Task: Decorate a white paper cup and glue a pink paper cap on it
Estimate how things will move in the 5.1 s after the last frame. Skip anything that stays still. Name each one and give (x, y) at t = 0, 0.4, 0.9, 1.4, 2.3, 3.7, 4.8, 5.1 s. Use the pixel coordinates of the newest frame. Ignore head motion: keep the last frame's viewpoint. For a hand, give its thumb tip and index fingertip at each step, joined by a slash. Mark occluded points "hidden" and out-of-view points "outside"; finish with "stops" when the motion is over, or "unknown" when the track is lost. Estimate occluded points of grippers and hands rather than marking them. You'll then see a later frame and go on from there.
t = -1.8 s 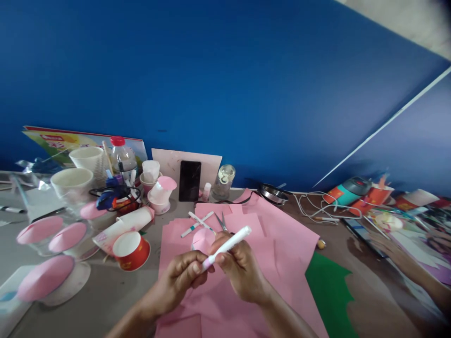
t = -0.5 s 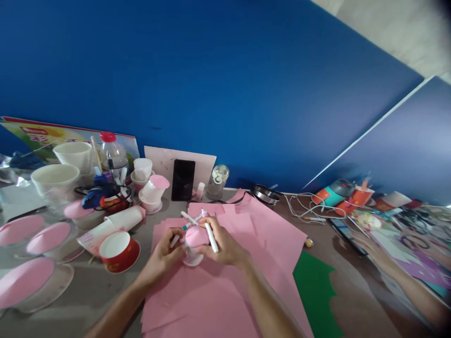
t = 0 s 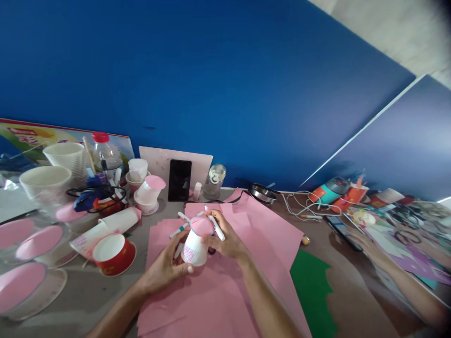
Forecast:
white paper cup with pink paper cap: (197, 243) (198, 244) (197, 243) (197, 245) (200, 252) (198, 249) (188, 233) (189, 236)
left hand: (194, 265)/(194, 229) (196, 269)/(199, 234) (200, 262)/(198, 234) (199, 263)/(197, 233) (201, 267)/(201, 242) (199, 262)/(203, 239) (185, 245)/(193, 235) (184, 246)/(192, 242)
right hand: (198, 242)/(206, 216) (200, 237)/(204, 217) (201, 239)/(203, 216) (203, 241)/(201, 216) (203, 234)/(196, 228) (203, 228)/(198, 222) (208, 219)/(210, 207) (205, 225)/(208, 208)

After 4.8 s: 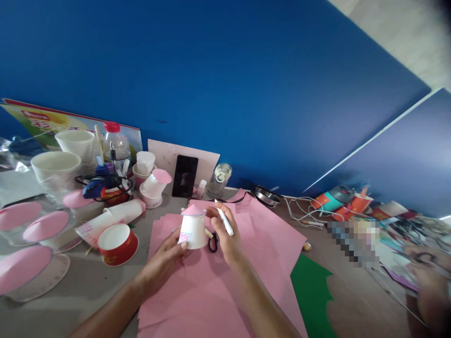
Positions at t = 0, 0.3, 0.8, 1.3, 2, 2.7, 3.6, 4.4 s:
white paper cup with pink paper cap: (193, 228) (195, 231) (199, 238) (198, 237) (196, 231) (185, 217) stops
white marker with pink tip: (224, 219) (222, 221) (223, 218) (219, 220) (225, 217) (221, 236) (218, 237) (217, 237)
left hand: (190, 240)/(197, 231) (189, 241)/(196, 238) (190, 245)/(198, 244) (189, 243)/(197, 245) (187, 239)/(193, 240) (181, 231)/(185, 231) (183, 232)/(185, 234) (185, 233)/(186, 232)
right hand: (214, 215)/(215, 204) (211, 222)/(214, 205) (218, 219)/(213, 206) (205, 228)/(210, 207) (215, 218)/(219, 204) (203, 233)/(204, 232) (201, 234)/(199, 235) (200, 233)/(198, 235)

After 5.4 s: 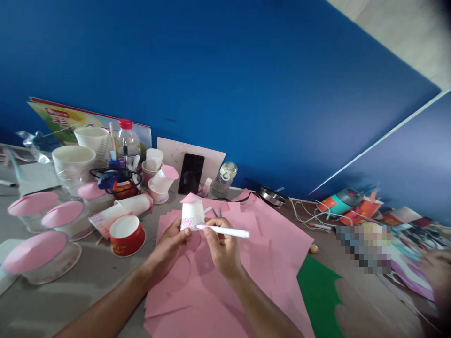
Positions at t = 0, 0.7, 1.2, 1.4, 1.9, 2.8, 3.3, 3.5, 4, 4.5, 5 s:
white marker with pink tip: (223, 230) (226, 229) (224, 230) (223, 231) (223, 231) (237, 226) (234, 230) (230, 231) (226, 236) stops
right hand: (207, 227)/(205, 229) (209, 225)/(207, 228) (208, 227)/(206, 229) (207, 227)/(205, 230) (207, 227)/(205, 229) (224, 217)/(218, 212) (224, 223)/(215, 219) (220, 225)/(212, 223) (214, 229)/(208, 227) (213, 231)/(205, 228) (212, 232)/(204, 229)

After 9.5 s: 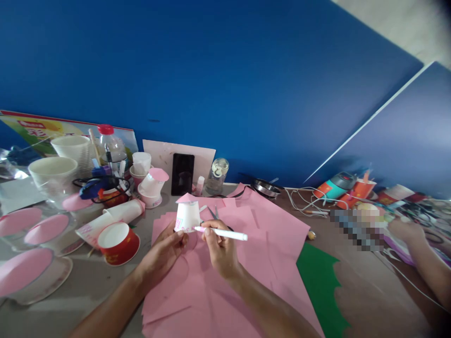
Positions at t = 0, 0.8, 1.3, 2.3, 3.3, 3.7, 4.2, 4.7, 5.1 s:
white paper cup with pink paper cap: (187, 213) (188, 213) (187, 213) (188, 213) (187, 213) (191, 218) (200, 220) stops
white marker with pink tip: (221, 233) (223, 232) (224, 232) (225, 232) (230, 232) (222, 229) (223, 224) (221, 229) (229, 223)
left hand: (186, 229)/(186, 230) (185, 229)/(186, 230) (183, 229)/(182, 233) (182, 229)/(184, 225) (181, 229)/(183, 229) (183, 233)/(186, 231) (185, 233)/(191, 237) (196, 238)/(201, 226) (195, 238)/(200, 231)
right hand: (207, 228)/(200, 230) (208, 227)/(202, 230) (209, 226)/(202, 230) (211, 226)/(204, 230) (217, 223)/(210, 223) (210, 219)/(210, 208) (208, 221)/(210, 211) (205, 224)/(215, 208) (214, 219)/(223, 203)

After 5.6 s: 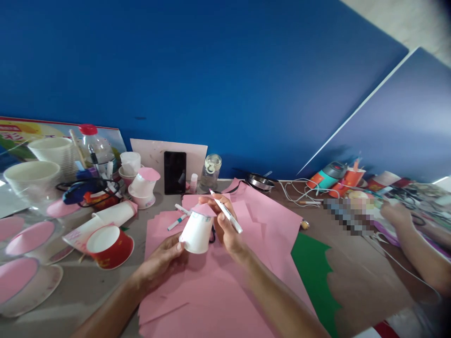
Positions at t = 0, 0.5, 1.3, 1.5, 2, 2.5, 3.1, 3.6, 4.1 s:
white paper cup with pink paper cap: (197, 230) (199, 231) (200, 234) (200, 234) (200, 233) (193, 222) (198, 229) stops
left hand: (184, 241)/(192, 247) (184, 239)/(187, 250) (186, 238)/(184, 254) (186, 239)/(185, 254) (187, 238)/(185, 252) (180, 232)/(181, 245) (187, 235)/(185, 250) stops
right hand: (220, 214)/(210, 202) (218, 212)/(215, 200) (214, 211)/(218, 202) (214, 211)/(217, 203) (215, 211)/(217, 199) (224, 204)/(226, 194) (212, 209)/(212, 200) (210, 214)/(212, 202) (208, 215)/(210, 202)

